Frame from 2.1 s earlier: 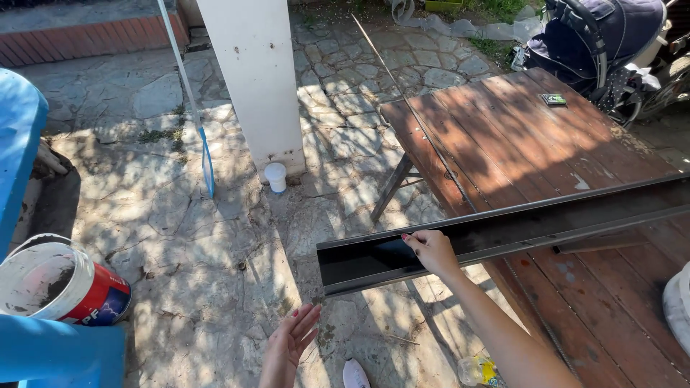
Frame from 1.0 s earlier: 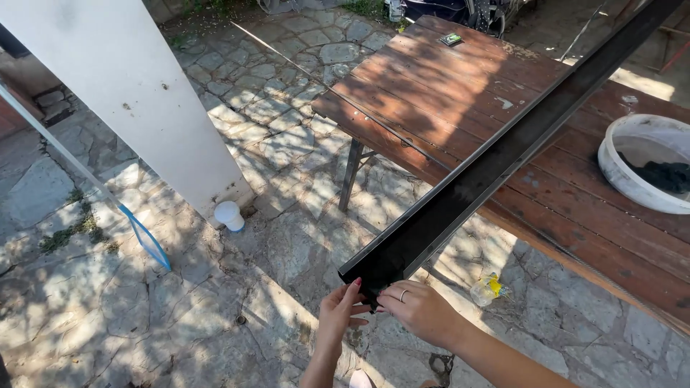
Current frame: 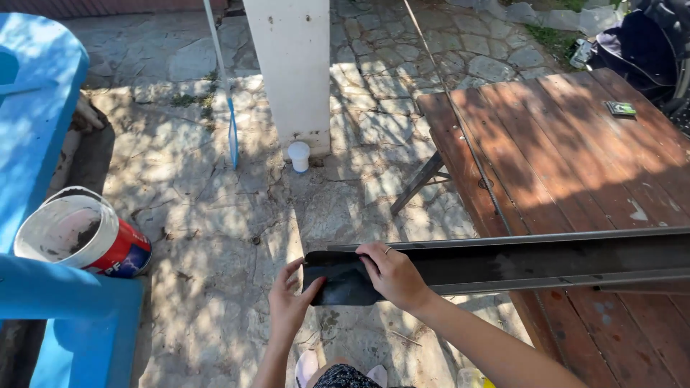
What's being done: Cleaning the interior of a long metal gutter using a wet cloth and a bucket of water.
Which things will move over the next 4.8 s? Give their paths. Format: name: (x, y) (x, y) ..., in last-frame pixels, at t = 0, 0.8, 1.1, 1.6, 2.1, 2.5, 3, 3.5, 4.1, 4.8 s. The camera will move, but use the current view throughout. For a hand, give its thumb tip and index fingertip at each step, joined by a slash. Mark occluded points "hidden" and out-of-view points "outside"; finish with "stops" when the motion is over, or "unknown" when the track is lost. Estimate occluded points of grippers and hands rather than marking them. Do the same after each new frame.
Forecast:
small black scrubbing sheet: (341, 278) (355, 268) (357, 273) (347, 267) (361, 265) (378, 270) (380, 270) (376, 273) (380, 275) (374, 273)
left hand: (320, 279)/(305, 262) (332, 250)/(315, 212) (332, 255)/(311, 213) (329, 255)/(304, 209) (360, 290)/(325, 228) (368, 308)/(349, 236) (370, 306)/(352, 237) stops
right hand: (362, 260)/(358, 254) (373, 249)/(362, 214) (381, 252)/(372, 206) (354, 249)/(354, 201) (391, 256)/(400, 194) (434, 252)/(465, 185) (444, 245)/(455, 192) (403, 261)/(446, 194) (441, 250)/(481, 191) (453, 253)/(501, 196)

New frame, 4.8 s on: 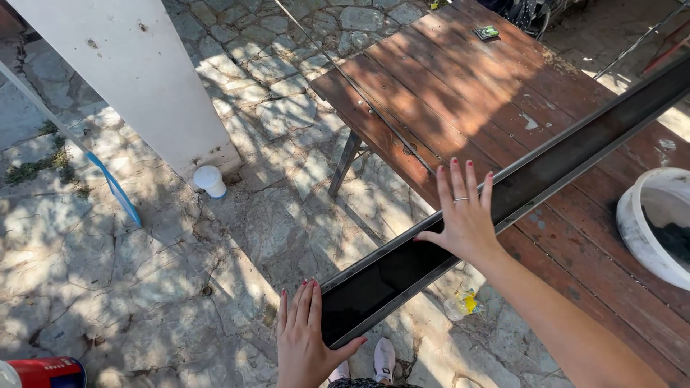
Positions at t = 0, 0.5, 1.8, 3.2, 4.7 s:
small black scrubbing sheet: (354, 303) (344, 310) (354, 306) (367, 294) (408, 276)
left hand: (364, 336)/(317, 282) (341, 341)/(312, 288) (365, 340)/(320, 287) (366, 326)/(386, 298) (391, 303)/(420, 283)
right hand: (415, 241)/(439, 174) (327, 351)/(341, 305) (393, 269)/(423, 250) (445, 254)/(455, 227) (521, 291)/(513, 274)

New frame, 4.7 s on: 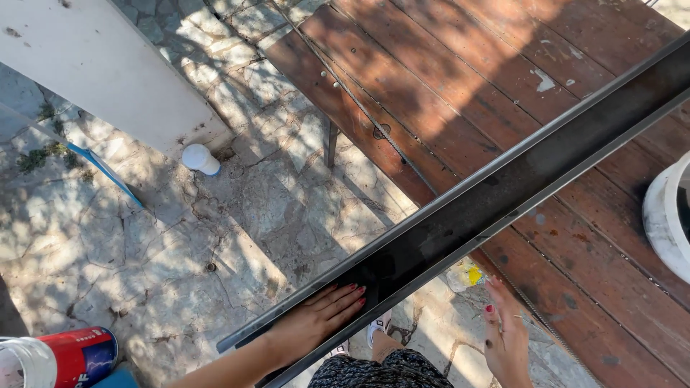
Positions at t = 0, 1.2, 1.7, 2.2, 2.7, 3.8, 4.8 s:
small black scrubbing sheet: (357, 289) (391, 257) (351, 277) (357, 278) (411, 250) (404, 243) (381, 267)
left hand: (337, 318)/(367, 299) (353, 289)/(392, 277) (349, 306)/(363, 277) (336, 306)/(368, 288) (383, 287)/(411, 267) (401, 277)/(414, 246) (383, 292)/(395, 261)
right hand: (487, 305)/(483, 282) (563, 305)/(567, 283) (554, 301)/(561, 280) (533, 304)/(540, 283) (533, 312)/(544, 298) (515, 320)/(529, 306) (495, 331)/(510, 314)

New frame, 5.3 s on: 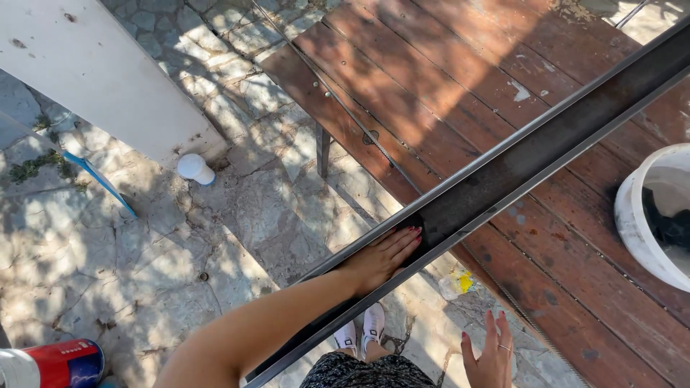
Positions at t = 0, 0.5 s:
small black scrubbing sheet: (410, 231) (369, 264)
left hand: (399, 268)/(413, 242) (369, 291)/(383, 263)
right hand: (465, 333)/(487, 309) (470, 363)/(487, 338)

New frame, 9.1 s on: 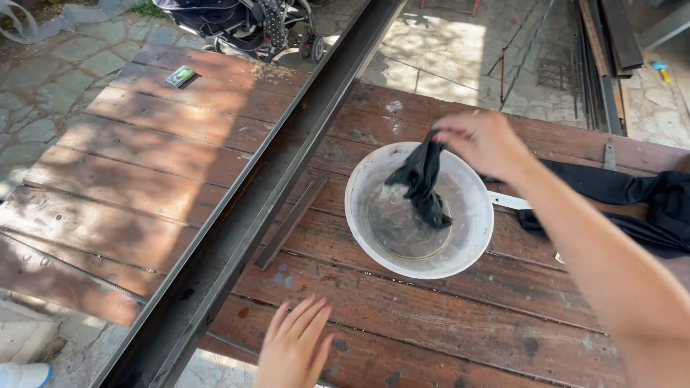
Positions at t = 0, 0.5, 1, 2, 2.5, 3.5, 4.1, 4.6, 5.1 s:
wet dark green cloth: (423, 181) (509, 109) (405, 246) (402, 222) (486, 171) (402, 239) (436, 176) (423, 225) (421, 224)
left hand: (335, 336)/(334, 307) (381, 285)/(387, 282) (390, 298)/(380, 300) (383, 159)/(388, 152) (373, 53)/(371, 42) (388, 254)/(387, 247) (461, 180)/(442, 121) (419, 213)/(422, 200) (428, 259)/(421, 222)
right hand: (443, 137)/(435, 130) outside (441, 214)/(434, 203) (483, 239)/(476, 226) outside/(677, 84) (429, 252)/(425, 245) (468, 133)/(477, 122) (456, 260)/(477, 191) (431, 206)/(425, 179)

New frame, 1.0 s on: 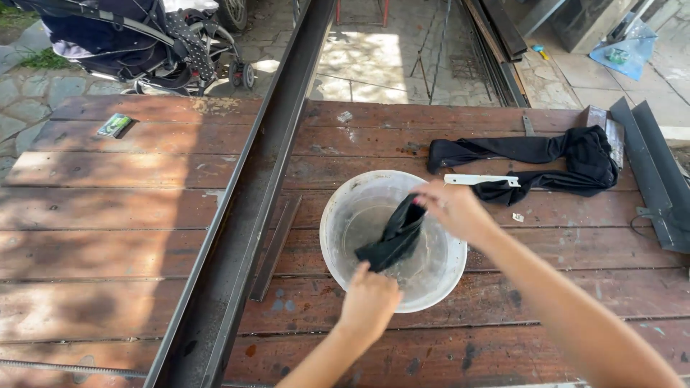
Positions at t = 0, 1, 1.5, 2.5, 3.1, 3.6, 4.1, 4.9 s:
wet dark green cloth: (395, 237) (387, 216) (460, 150) (383, 235) (416, 165) (402, 215) (401, 214) (385, 223)
left hand: (391, 290)/(382, 295) (359, 162)/(361, 155) (349, 67)/(346, 58) (373, 252)/(370, 246) (439, 163)/(408, 117) (396, 205)/(394, 193) (415, 245)/(398, 213) (404, 246)/(396, 238)
right hand: (419, 200)/(410, 192) (456, 214)/(448, 204) (596, 66)/(581, 56) (410, 239)/(404, 235) (435, 122)/(439, 112) (442, 238)/(443, 173) (408, 195)/(397, 172) (421, 241)/(398, 211)

